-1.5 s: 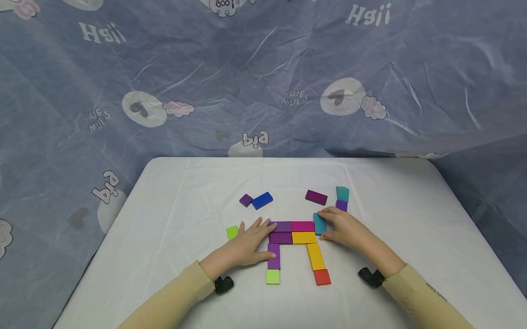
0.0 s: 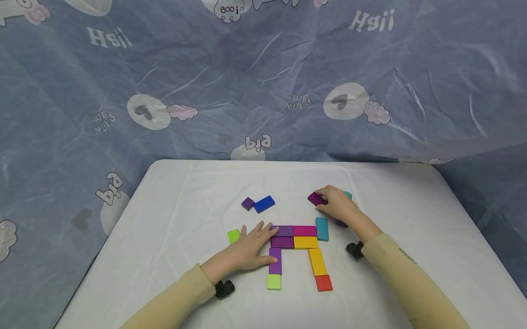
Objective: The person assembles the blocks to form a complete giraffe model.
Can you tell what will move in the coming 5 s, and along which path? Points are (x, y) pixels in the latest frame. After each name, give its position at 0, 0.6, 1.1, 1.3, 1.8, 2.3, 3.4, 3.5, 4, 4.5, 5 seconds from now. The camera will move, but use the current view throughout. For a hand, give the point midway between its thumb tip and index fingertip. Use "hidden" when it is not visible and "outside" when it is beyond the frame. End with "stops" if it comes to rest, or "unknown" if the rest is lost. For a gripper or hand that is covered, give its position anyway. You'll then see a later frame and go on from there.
dark magenta rectangular block: (316, 198) (317, 205) (319, 206) stops
violet rectangular block: (341, 224) (341, 224) (341, 224) (341, 224) (341, 224) (341, 224) (342, 214) (340, 211) (322, 188) stops
right hand: (322, 200) (322, 201) (325, 202) (325, 204) (326, 205) (335, 197) (345, 214) (343, 211) (328, 189) stops

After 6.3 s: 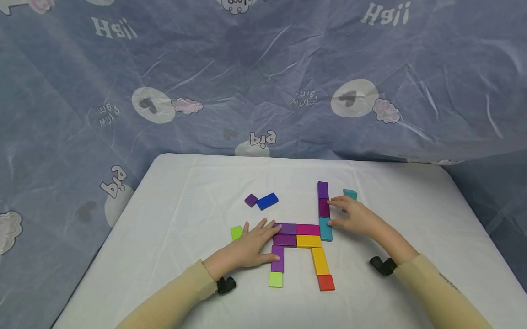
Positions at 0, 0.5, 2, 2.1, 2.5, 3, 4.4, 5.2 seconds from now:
blue rectangular block: (268, 201) (268, 201) (273, 199) (275, 196) (291, 183) (309, 169) (321, 174) (324, 175)
right hand: (334, 213) (335, 223) stops

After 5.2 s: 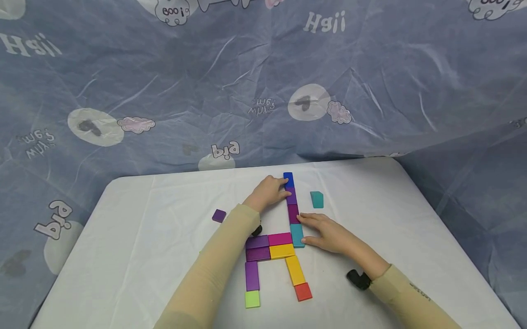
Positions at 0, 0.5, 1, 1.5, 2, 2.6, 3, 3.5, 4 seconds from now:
left hand: (295, 187) (294, 186) (283, 208) (262, 254) (256, 267) unknown

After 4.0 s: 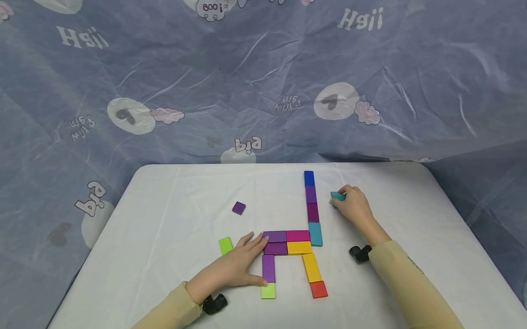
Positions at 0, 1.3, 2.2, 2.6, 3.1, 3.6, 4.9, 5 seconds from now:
small purple square block: (239, 207) (239, 207) (239, 207) (239, 207) (239, 207) (239, 207) (296, 169) (296, 170)
right hand: (343, 197) (341, 195) (324, 218) (319, 225) stops

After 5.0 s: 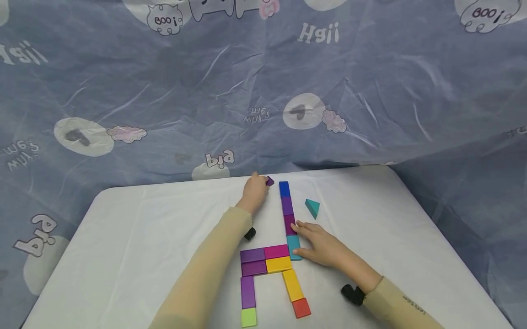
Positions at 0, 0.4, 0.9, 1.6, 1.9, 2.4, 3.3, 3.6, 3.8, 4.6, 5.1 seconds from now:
small purple square block: (269, 181) (275, 178) (281, 177) stops
teal triangular block: (313, 207) (313, 207) (313, 207) (313, 207) (313, 207) (313, 207) (313, 207) (313, 207) (313, 207) (310, 203) (308, 194)
left hand: (274, 183) (278, 183) (284, 181) (284, 182) (281, 206) (259, 273) (254, 281) stops

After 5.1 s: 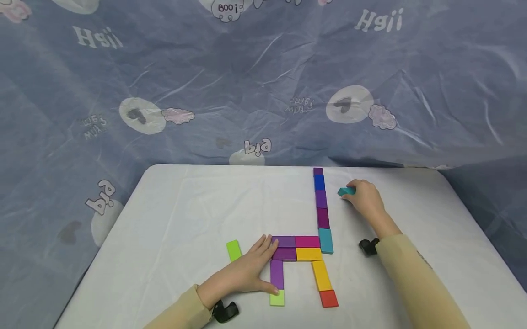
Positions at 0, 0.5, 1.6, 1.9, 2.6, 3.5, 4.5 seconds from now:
teal triangular block: (346, 191) (335, 176) stops
right hand: (352, 191) (345, 174) (343, 176) (340, 175) (340, 175) (342, 211) (325, 267)

